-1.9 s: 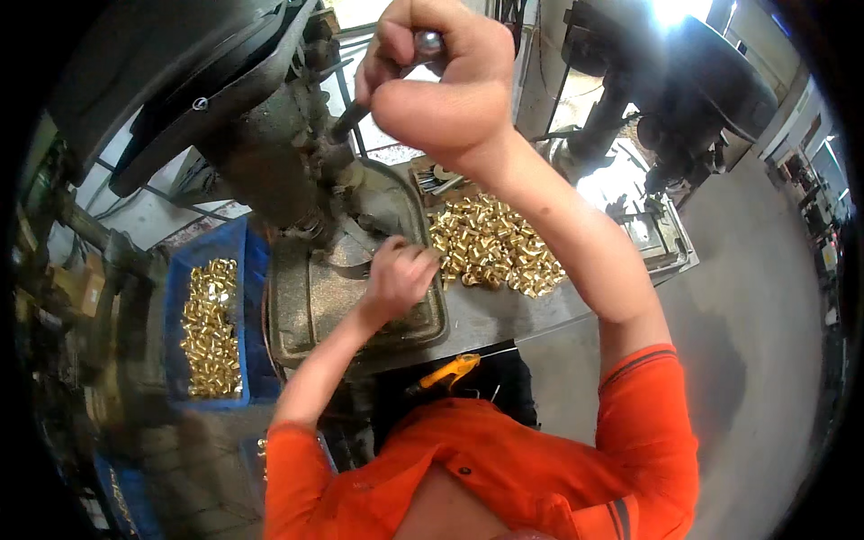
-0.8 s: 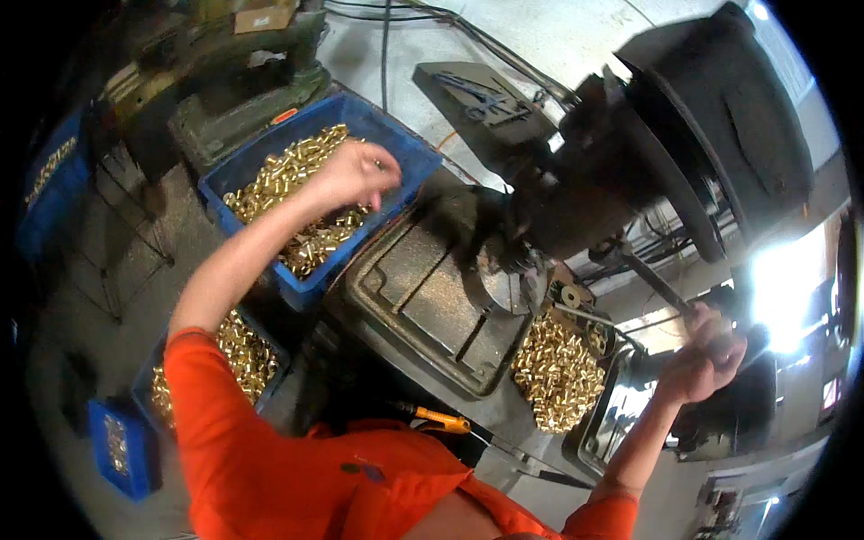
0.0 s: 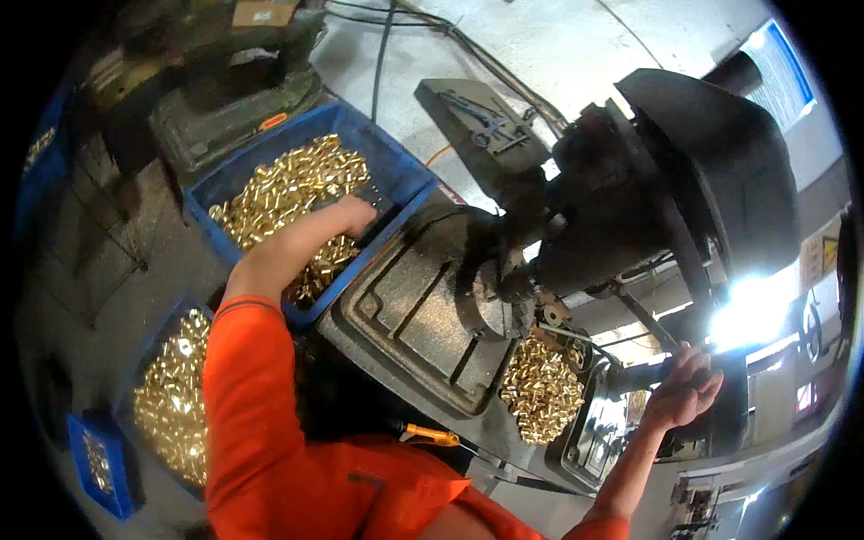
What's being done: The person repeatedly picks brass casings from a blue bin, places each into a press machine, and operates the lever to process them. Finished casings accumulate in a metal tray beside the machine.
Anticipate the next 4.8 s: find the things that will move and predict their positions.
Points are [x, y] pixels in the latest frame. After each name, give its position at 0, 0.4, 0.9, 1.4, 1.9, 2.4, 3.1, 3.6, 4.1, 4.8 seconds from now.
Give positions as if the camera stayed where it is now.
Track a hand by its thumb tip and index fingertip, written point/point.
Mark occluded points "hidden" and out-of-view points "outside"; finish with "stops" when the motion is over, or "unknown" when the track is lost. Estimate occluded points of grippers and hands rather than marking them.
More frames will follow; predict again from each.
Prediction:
metal press lever: [651, 324] [654, 330] [651, 332] [652, 335] [655, 335] [650, 335] [608, 346] [640, 334] [645, 332] [610, 353]
brass casing: hidden hidden hidden [384, 202] [471, 302] [467, 295] [460, 296] [462, 293] [469, 298] [470, 299]
left hand: [355, 231]/[360, 223] [354, 227]/[355, 224] [347, 227]/[348, 217] [381, 200]/[378, 193] [466, 297]/[460, 294] [463, 290]/[454, 288] [466, 291]/[457, 285] [464, 286]/[457, 281] [463, 302]/[473, 294] [465, 301]/[472, 295]
right hand: [696, 389]/[697, 387] [687, 389]/[688, 389] [670, 391]/[678, 394] [667, 393]/[675, 395] [677, 406]/[681, 392] [670, 408]/[676, 400] [586, 439]/[588, 433] [668, 387]/[664, 405] [666, 382]/[676, 395] [585, 438]/[592, 435]

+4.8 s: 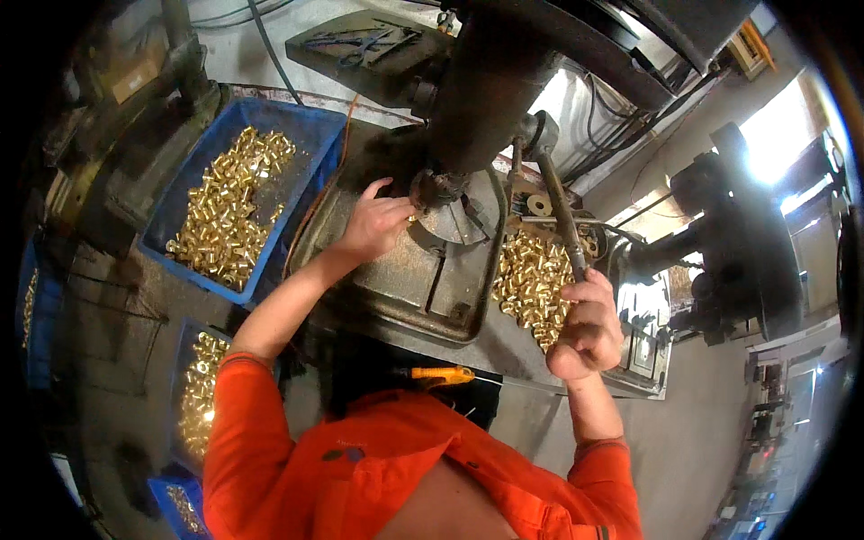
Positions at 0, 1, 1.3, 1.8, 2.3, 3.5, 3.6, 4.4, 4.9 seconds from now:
metal press lever: [566, 223] [647, 163] [623, 158] [604, 159] [607, 163] [603, 172] [604, 173] [601, 177] [561, 213]
brass casing: hidden hidden hidden hidden hidden [389, 232] [407, 224] [415, 212] [411, 211]
left hand: [408, 221]/[410, 212] [523, 243]/[528, 241] [512, 290]/[520, 285] [267, 178]/[270, 172] [298, 212]/[292, 198] [386, 242]/[385, 227] [405, 231]/[402, 218] [408, 218]/[403, 209] [406, 215]/[401, 208]
right hand: [557, 350]/[580, 342] [681, 189]/[703, 186] [686, 202]/[705, 195] [703, 236]/[715, 227] [705, 238]/[716, 232] [671, 254]/[694, 250] [667, 254]/[693, 253] [670, 245]/[686, 268] [555, 353]/[575, 339]

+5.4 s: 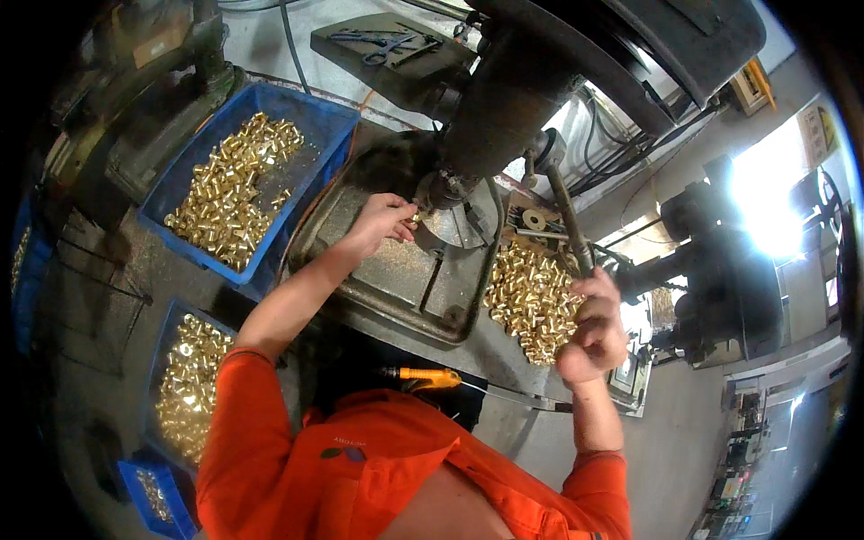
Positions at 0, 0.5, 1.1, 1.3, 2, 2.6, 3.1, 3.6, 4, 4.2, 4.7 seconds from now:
metal press lever: [571, 223] [628, 169] [573, 225] [564, 227] [631, 184] hidden hidden hidden [603, 116] stops
brass casing: [417, 216] [421, 212] [425, 211] [424, 210] [430, 256] [488, 302] [506, 307] hidden hidden hidden hidden
left hand: [414, 203]/[411, 212] [411, 222]/[416, 206] [403, 221]/[421, 213] [409, 221]/[420, 214] [420, 261]/[427, 251] [474, 306]/[484, 298] [494, 316]/[506, 309] [496, 277]/[497, 277] [507, 260]/[510, 260] [509, 272]/[512, 271] [397, 284]/[415, 262]
right hand: [564, 354]/[588, 338] [698, 205]/[711, 207] [572, 351]/[590, 334] [553, 350]/[568, 343] [633, 322]/[660, 284] [577, 483]/[607, 446] [597, 475]/[620, 454] [629, 482]/[649, 478] [607, 438]/[603, 421] [609, 422]/[606, 396] [661, 243]/[664, 198]

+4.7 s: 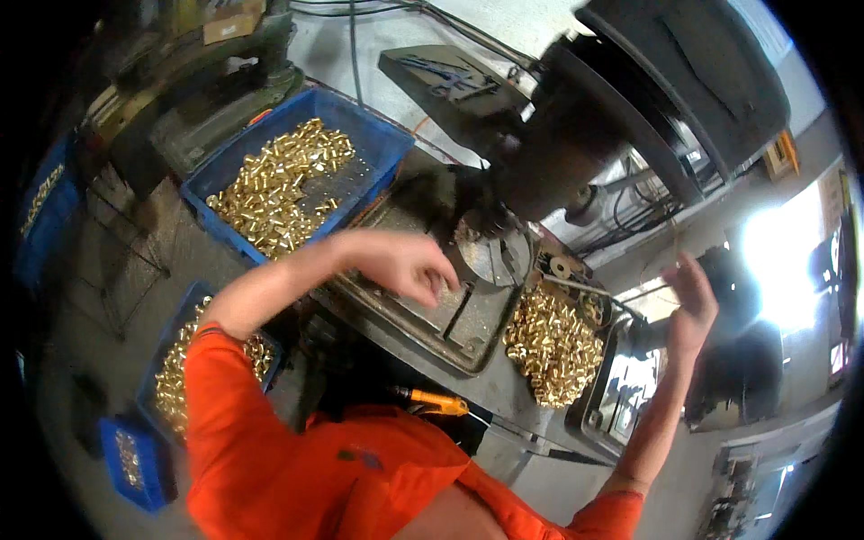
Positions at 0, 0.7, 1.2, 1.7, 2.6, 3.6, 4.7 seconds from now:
metal press lever: [635, 178] [654, 198] [664, 209] [655, 200] [665, 198] [657, 199] [596, 277]
brass casing: hidden hidden hidden hidden [429, 295] [456, 250] [452, 248]
left hand: [432, 306]/[450, 289] [333, 184]/[340, 182] [333, 208]/[337, 201] [319, 202]/[324, 199] [422, 288]/[424, 284] [452, 244]/[446, 243] [453, 241]/[446, 233]
right hand: [675, 298]/[683, 256] [708, 171]/[721, 160] [723, 215]/[733, 204] [711, 198]/[716, 181] [726, 191]/[736, 189] [723, 215]/[736, 195] [594, 380]/[590, 383]

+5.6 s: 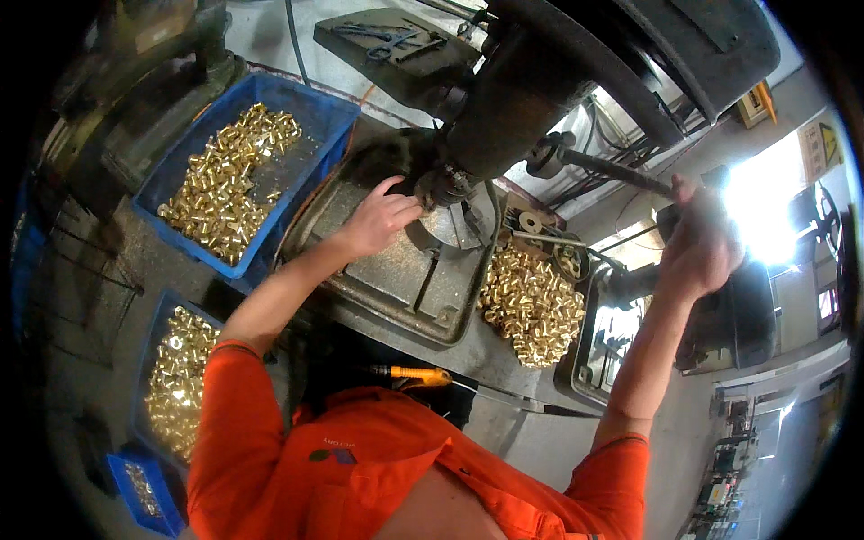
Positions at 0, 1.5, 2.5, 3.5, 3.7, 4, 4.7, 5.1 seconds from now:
metal press lever: [629, 175] [661, 206] [622, 177] [626, 183] stops
brass casing: [423, 209] [502, 323] hidden hidden hidden hidden hidden hidden
brass casing: hidden hidden hidden hidden hidden hidden [289, 155] [383, 246]
left hand: [405, 220]/[417, 210] [486, 326]/[497, 325] [472, 332]/[474, 328] [309, 190]/[319, 184] [312, 195]/[318, 189] [316, 202]/[317, 194] [288, 142]/[289, 144] [395, 229]/[394, 234]
right hand: [714, 198]/[707, 209] [688, 196]/[704, 197] [687, 231]/[705, 215] [712, 238]/[721, 243] [711, 239]/[720, 243] [711, 240]/[722, 244] [711, 252]/[712, 244] [697, 250]/[711, 239]

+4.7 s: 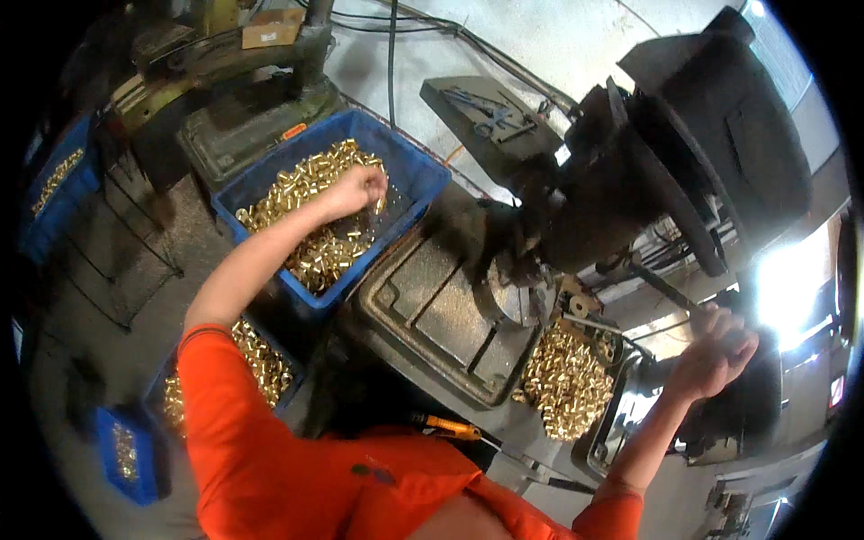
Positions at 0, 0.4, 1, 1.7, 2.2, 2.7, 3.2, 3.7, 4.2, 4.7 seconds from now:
metal press lever: [672, 294] [675, 296] [679, 301] [676, 294] [675, 289] [675, 289] [667, 306] [635, 324] [623, 329] [676, 289]
brass casing: [381, 202] [455, 309] [466, 298] [475, 287] [482, 287] stops
left hand: [383, 190]/[382, 192] [470, 297]/[466, 300] [472, 287]/[474, 286] [479, 285]/[474, 283] [480, 286]/[477, 284] [483, 272]/[476, 267] [491, 278]/[482, 270] [488, 275]/[479, 266] [491, 269]/[483, 273] [480, 291]/[484, 277]
right hand: [727, 355]/[731, 347] [717, 353]/[730, 343] [711, 350]/[726, 340] [715, 348]/[736, 332] [722, 341]/[739, 333] [723, 340]/[740, 331] [703, 375]/[715, 371] [628, 424]/[636, 419] [594, 437]/[605, 424] [724, 341]/[737, 335]

